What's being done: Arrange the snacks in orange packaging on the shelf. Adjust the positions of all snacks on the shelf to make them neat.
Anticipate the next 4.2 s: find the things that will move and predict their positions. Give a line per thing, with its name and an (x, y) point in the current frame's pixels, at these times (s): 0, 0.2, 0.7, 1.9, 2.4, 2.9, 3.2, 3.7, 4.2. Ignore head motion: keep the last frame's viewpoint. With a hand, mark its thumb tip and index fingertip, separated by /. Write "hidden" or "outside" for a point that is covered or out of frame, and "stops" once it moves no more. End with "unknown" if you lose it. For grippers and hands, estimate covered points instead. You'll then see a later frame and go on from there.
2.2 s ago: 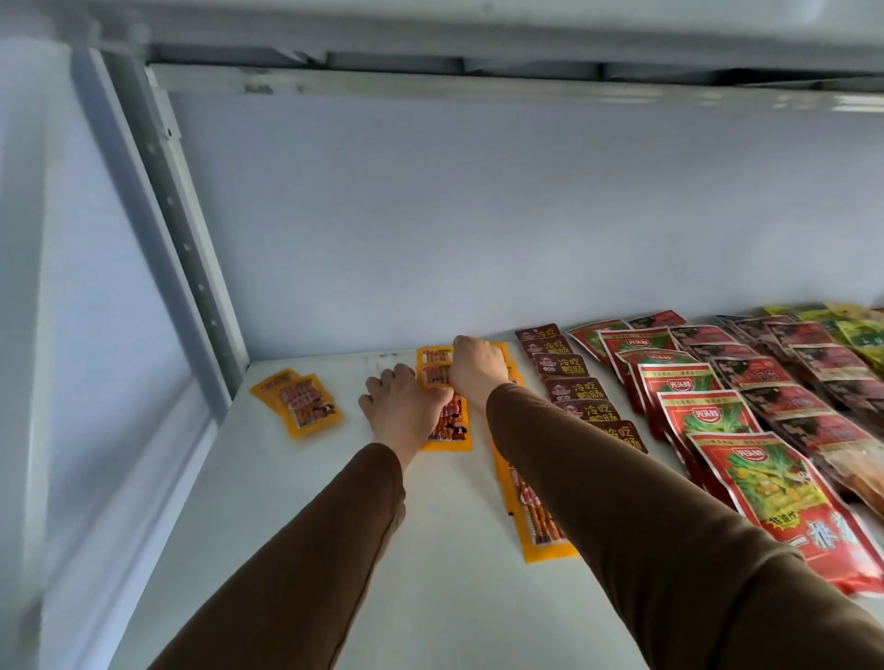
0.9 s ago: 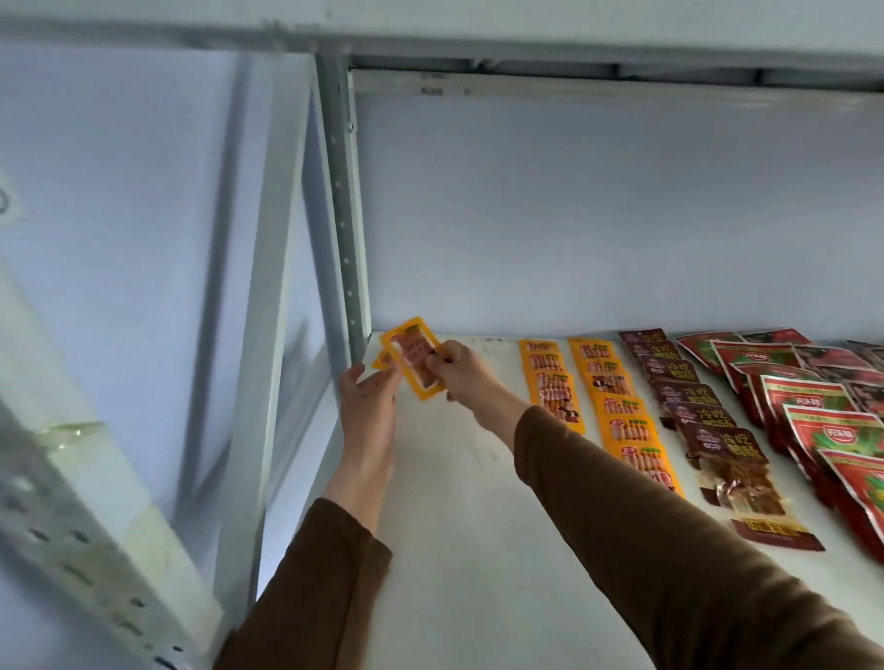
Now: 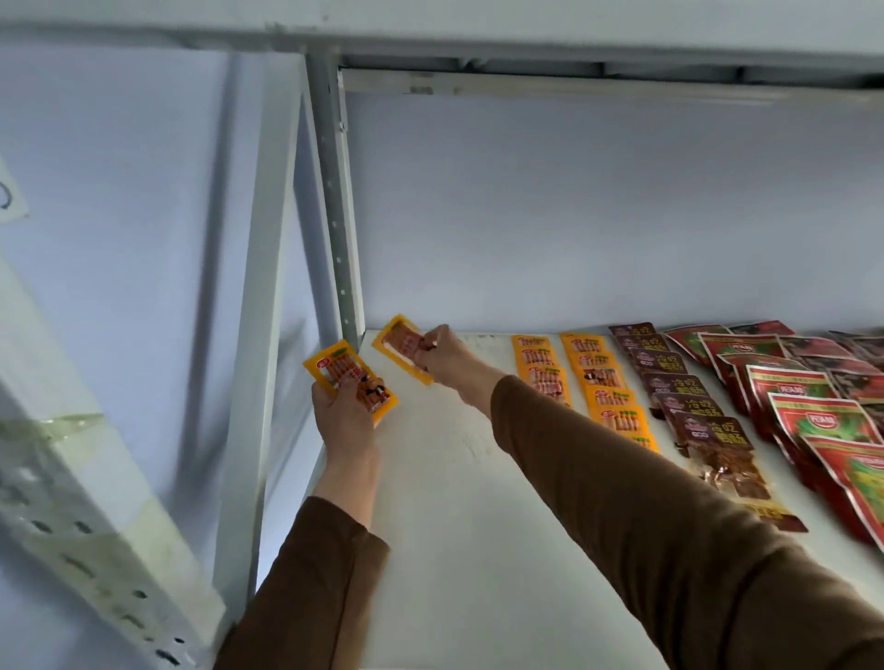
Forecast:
small orange snack packet: (407, 348) (426, 379) (584, 470) (570, 473) (573, 456) stops
small orange snack packet: (351, 381) (381, 362) (553, 397) (555, 414) (562, 410) stops
left hand: (353, 378)/(350, 364) (389, 354)/(401, 349) (562, 422)/(561, 403) (561, 436)/(532, 407) (540, 373)/(545, 353) (539, 377)/(520, 354) (532, 389)/(514, 366) (588, 392)/(591, 369) (645, 407)/(648, 401)
right hand: (419, 355)/(424, 346) (440, 388)/(446, 376) (577, 422)/(587, 405) (561, 432)/(576, 417) (560, 355)/(556, 355) (561, 351)/(556, 346) (578, 367)/(569, 363) (697, 398)/(666, 377) (649, 486)/(639, 445)

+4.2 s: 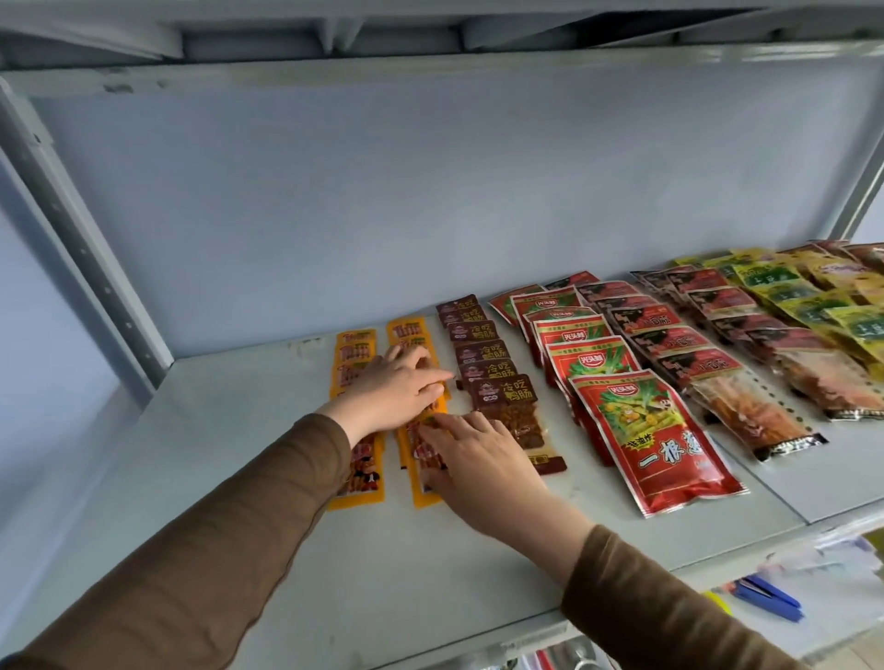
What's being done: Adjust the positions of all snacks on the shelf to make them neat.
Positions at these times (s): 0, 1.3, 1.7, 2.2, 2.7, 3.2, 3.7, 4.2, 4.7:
left hand: (439, 381)/(451, 373) (481, 350)/(487, 341) (502, 347)/(494, 338) (496, 340)/(494, 331) (521, 304)/(512, 290) (573, 333)/(564, 314) (522, 289)/(500, 298) (516, 295)/(499, 294) (528, 287)/(511, 276)
right hand: (422, 463)/(421, 423) (502, 451)/(500, 401) (493, 455)/(483, 415) (499, 454)/(484, 418) (556, 413)/(526, 398) (605, 415)/(582, 379) (606, 406)/(587, 369) (608, 406)/(588, 371) (620, 393)/(596, 367)

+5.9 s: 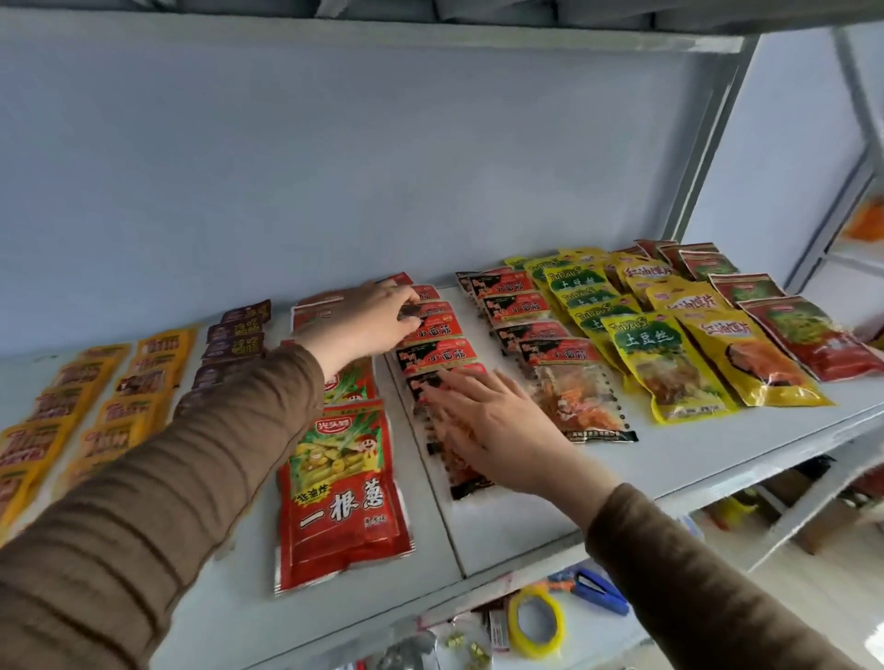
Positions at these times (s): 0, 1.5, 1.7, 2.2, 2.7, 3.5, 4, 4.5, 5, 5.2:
red and black snack packet: (392, 280) (400, 290) (408, 293) (397, 289) (399, 286) (390, 289) stops
left hand: (419, 316)/(415, 296) (442, 288)/(408, 281) (447, 286)/(414, 283) (402, 286)/(392, 298) (404, 282)/(394, 280) (507, 296)/(497, 277) (498, 311)/(494, 296) (475, 271)/(466, 267) (478, 287)/(477, 285) (480, 286)/(474, 270)
right hand: (440, 419)/(426, 385) (447, 436)/(436, 401) (448, 437)/(436, 402) (447, 437)/(436, 403) (446, 437)/(435, 402) (563, 406)/(546, 365) (566, 410)/(542, 373) (557, 387)/(541, 360) (560, 384)/(543, 360) (555, 388)/(538, 365)

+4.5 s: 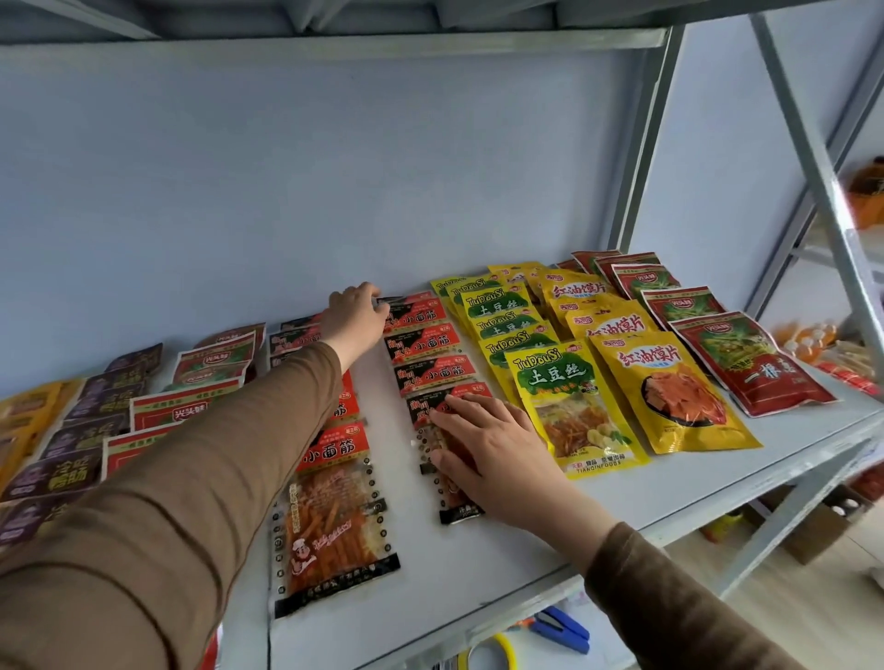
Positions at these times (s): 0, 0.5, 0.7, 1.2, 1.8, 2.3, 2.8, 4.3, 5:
left hand: (382, 301)/(377, 296) (390, 317)/(390, 314) (390, 317)/(387, 298) (464, 299)/(464, 292) (475, 300)/(476, 289) (509, 336)/(501, 336) (463, 283)/(457, 272) (549, 278)/(536, 263) (563, 279)/(555, 277)
right hand: (434, 444)/(429, 407) (438, 439)/(432, 407) (431, 445)/(425, 413) (569, 393)/(550, 369) (560, 417)/(539, 395) (565, 432)/(541, 404) (559, 385)/(545, 359) (639, 391)/(613, 358) (641, 387)/(614, 359)

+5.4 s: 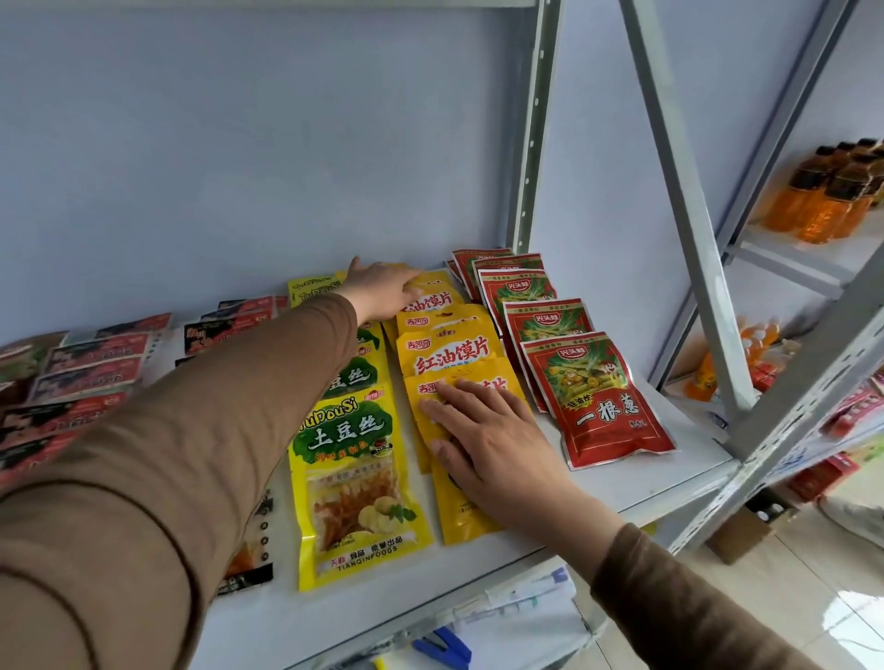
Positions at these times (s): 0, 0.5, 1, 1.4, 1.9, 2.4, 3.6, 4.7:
left hand: (422, 290)/(418, 272) (457, 335)/(458, 310) (450, 348)/(449, 316) (475, 313)/(466, 288) (492, 263)/(485, 268) (488, 275)/(484, 282) (533, 304)/(518, 309) (486, 251)/(475, 261)
right hand: (434, 435)/(422, 394) (440, 438)/(431, 393) (441, 444)/(433, 399) (507, 394)/(496, 359) (575, 383)/(557, 350) (577, 392)/(562, 350) (574, 383)/(568, 344) (574, 379)/(561, 345)

